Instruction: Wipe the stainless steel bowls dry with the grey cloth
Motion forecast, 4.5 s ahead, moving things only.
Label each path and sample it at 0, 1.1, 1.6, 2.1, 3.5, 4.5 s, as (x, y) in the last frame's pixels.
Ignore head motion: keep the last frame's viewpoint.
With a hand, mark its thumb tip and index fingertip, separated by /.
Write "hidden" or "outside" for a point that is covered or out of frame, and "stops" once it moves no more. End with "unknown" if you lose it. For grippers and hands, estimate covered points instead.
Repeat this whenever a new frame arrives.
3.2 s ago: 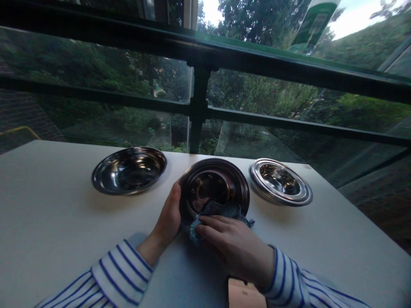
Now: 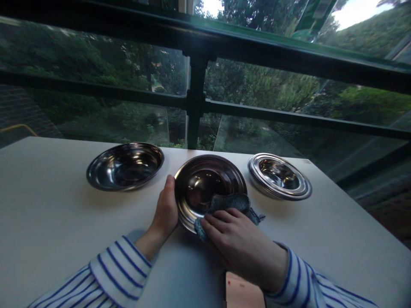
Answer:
grey-blue cloth: (225, 208) (223, 207) (225, 207) (220, 208) (214, 209) (225, 207)
right hand: (204, 239)/(195, 221) (205, 234)/(195, 215) (206, 238)/(199, 223) (201, 237)/(194, 220) (194, 238)/(188, 218) (205, 242)/(194, 227)

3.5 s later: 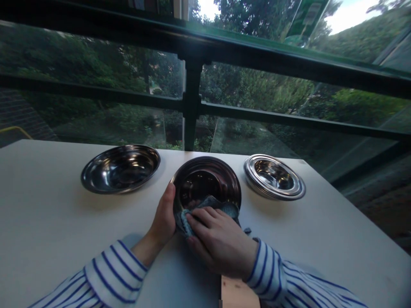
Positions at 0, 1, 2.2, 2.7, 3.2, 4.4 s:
grey-blue cloth: (211, 210) (221, 208) (214, 209) (210, 207) stops
right hand: (191, 240)/(186, 219) (202, 243)/(192, 228) (194, 241)/(186, 222) (195, 236)/(185, 219) (195, 239)/(186, 223) (191, 239)/(184, 217)

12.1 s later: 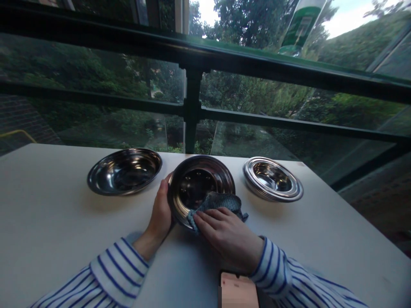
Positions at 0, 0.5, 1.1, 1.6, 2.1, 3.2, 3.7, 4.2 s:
grey-blue cloth: (216, 205) (221, 203) (212, 206) (205, 206) (210, 207) (210, 207) (216, 208) (206, 207)
right hand: (203, 233)/(191, 218) (206, 231)/(194, 221) (200, 238)/(185, 221) (192, 241)/(181, 213) (198, 237)/(188, 217) (198, 237)/(187, 218) (201, 239)/(191, 225) (188, 243)/(182, 215)

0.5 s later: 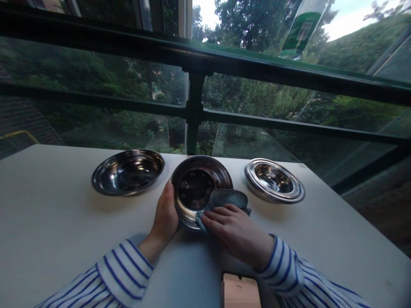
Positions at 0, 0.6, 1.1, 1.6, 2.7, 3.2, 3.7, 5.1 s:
grey-blue cloth: (222, 204) (214, 207) (206, 207) (212, 207) (211, 208) (218, 208) (208, 207) (224, 207)
right hand: (207, 232)/(196, 222) (202, 239)/(187, 221) (194, 241)/(183, 214) (200, 238)/(190, 217) (200, 238)/(189, 219) (203, 240)/(193, 225) (190, 243)/(184, 216) (208, 237)/(199, 225)

